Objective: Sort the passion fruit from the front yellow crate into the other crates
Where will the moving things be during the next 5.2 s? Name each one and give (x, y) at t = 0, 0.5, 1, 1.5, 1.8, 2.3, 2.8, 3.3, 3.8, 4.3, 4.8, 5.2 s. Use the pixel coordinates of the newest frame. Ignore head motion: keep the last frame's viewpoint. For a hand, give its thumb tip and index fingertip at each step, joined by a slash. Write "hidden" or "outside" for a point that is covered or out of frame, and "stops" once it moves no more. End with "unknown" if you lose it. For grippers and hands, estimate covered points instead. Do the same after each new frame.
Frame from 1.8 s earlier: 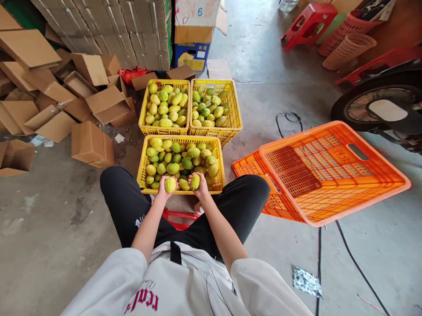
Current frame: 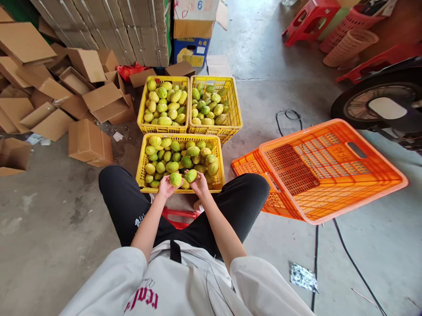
yellow-green passion fruit: (175, 179) (170, 182) (169, 183) (167, 178) (168, 176) (167, 180) (166, 176) (166, 179) (164, 177) (162, 176) (169, 177) (171, 177)
small green passion fruit: (191, 176) (196, 180) (193, 178) (192, 175) (195, 177) (195, 183) (182, 177) (194, 184) (195, 179) (193, 180) (192, 182) (193, 176)
left hand: (170, 175)/(177, 171) (168, 174)/(169, 173) (168, 175)/(170, 174) (164, 172)/(169, 168) (163, 174)/(168, 168) (164, 173)/(166, 173) (160, 174)/(165, 169) (162, 171)/(167, 170) (159, 172)/(166, 166) (156, 170)/(163, 166) (163, 171)/(170, 168) (166, 171)/(171, 167)
right hand: (196, 170)/(193, 169) (195, 171)/(196, 170) (195, 172)/(195, 169) (196, 173)/(194, 167) (196, 170)/(194, 171) (194, 174)/(195, 176) (188, 174)/(187, 172) (194, 174)/(194, 175) (199, 171)/(197, 173) (191, 171)/(193, 172) (191, 172)/(191, 174) (197, 169)/(192, 168)

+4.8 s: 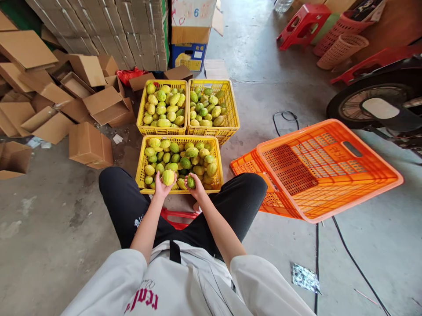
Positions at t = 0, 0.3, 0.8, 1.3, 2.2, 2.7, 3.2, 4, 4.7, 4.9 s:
yellow-green passion fruit: (168, 177) (170, 178) (173, 185) (170, 177) (171, 182) (169, 178) (167, 182) stops
left hand: (162, 172)/(169, 169) (165, 171)/(170, 167) (175, 178)/(175, 176) (163, 173)/(169, 169) (169, 176)/(173, 175) (167, 172)/(169, 172) (165, 176)/(168, 178) stops

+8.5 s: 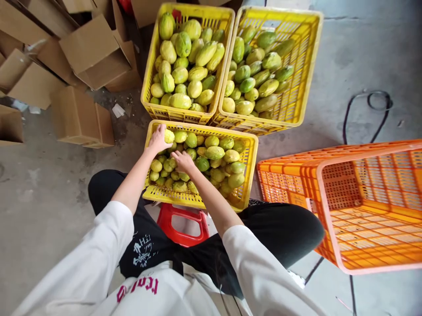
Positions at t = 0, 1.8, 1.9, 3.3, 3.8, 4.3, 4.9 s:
plump yellow passion fruit: (167, 136) (180, 189) stops
left hand: (171, 145)/(167, 129) (174, 176)/(182, 178) (175, 178)/(183, 179) (180, 183)/(186, 181) (176, 184)/(185, 179) stops
right hand: (177, 168)/(172, 157) (208, 188)/(203, 186) (206, 188)/(203, 188) (208, 185)/(204, 182) (208, 187)/(202, 181) (203, 185)/(201, 184) (207, 186)/(200, 183)

